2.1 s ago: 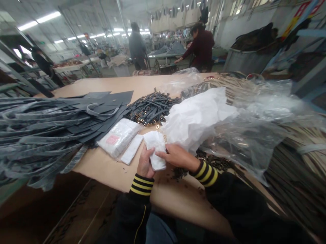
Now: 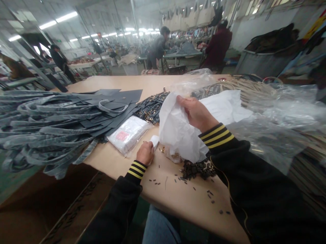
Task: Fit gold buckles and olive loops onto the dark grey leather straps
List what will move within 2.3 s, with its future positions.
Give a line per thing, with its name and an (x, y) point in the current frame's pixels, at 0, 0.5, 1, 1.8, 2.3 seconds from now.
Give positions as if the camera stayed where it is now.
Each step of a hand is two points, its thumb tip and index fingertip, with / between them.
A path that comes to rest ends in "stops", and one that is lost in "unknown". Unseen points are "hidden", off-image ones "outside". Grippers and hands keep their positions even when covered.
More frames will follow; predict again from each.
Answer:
long white tissue sheet: (186, 130) (182, 128) (184, 126) (186, 122) (161, 112)
left hand: (154, 147)/(155, 149) (151, 119)/(148, 121) (156, 104)/(154, 108) (175, 99)/(170, 91) (138, 100)/(133, 91)
right hand: (174, 99)/(175, 107) (174, 94)/(176, 103) (174, 91)/(177, 102) (178, 73)/(172, 85) (179, 110)/(178, 103)

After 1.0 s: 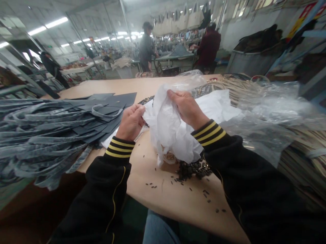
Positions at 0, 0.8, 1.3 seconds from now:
long white tissue sheet: (174, 127) (175, 124) (151, 114)
left hand: (146, 107)/(143, 111) (162, 102)/(157, 94) (126, 104)/(120, 96)
right hand: (162, 93)/(166, 104) (164, 76)/(159, 88) (168, 111)/(167, 104)

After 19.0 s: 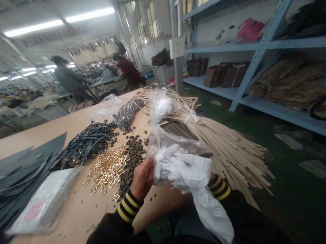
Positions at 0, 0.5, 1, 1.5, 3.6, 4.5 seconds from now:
long white tissue sheet: hidden (184, 168) (167, 169) (158, 156) (156, 158) hidden
clear plastic bag: (171, 146) (171, 152) (163, 157) (161, 156) (156, 160) (157, 217)
clear plastic bag: (162, 106) (162, 106) (162, 106) (162, 106) (154, 102) (167, 165)
crumpled white tissue wad: (164, 106) (164, 106) (164, 106) (164, 106) (151, 104) (151, 168)
left hand: (155, 164)/(158, 167) (178, 187)/(181, 192) (165, 169)/(162, 166) (163, 180)/(159, 183) (133, 155)/(138, 151) (126, 174)/(128, 160)

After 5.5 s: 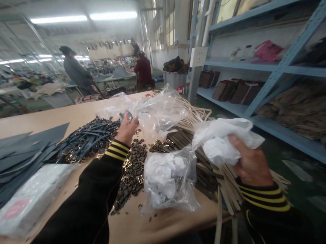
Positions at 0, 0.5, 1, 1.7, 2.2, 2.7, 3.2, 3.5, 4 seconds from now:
clear plastic bag: (170, 182) (176, 185) (164, 174) (151, 177) (149, 169) (163, 98) (155, 109) (153, 111) (146, 114)
clear plastic bag: (159, 114) (156, 121) (156, 121) (156, 121) (156, 121) (156, 121) (156, 121) hidden hidden
crumpled white tissue wad: (224, 141) (161, 178) (147, 169) (135, 171) (128, 162) (163, 89) (150, 111) (149, 112) (145, 115)
left hand: (138, 116)/(137, 114) (150, 180)/(151, 183) (155, 179)/(156, 187) (138, 166)/(136, 173) (141, 161)/(141, 169) (145, 131)/(145, 127) (155, 125)/(156, 125) (123, 141)/(126, 140) (139, 195)/(139, 180)
right hand: (230, 135)/(233, 129) (165, 191)/(159, 189) (152, 173)/(153, 176) (143, 178)/(132, 156) (137, 155)/(136, 156) (168, 82)/(168, 79) (153, 108)/(149, 103) (154, 116)/(149, 105) (166, 153)/(166, 153)

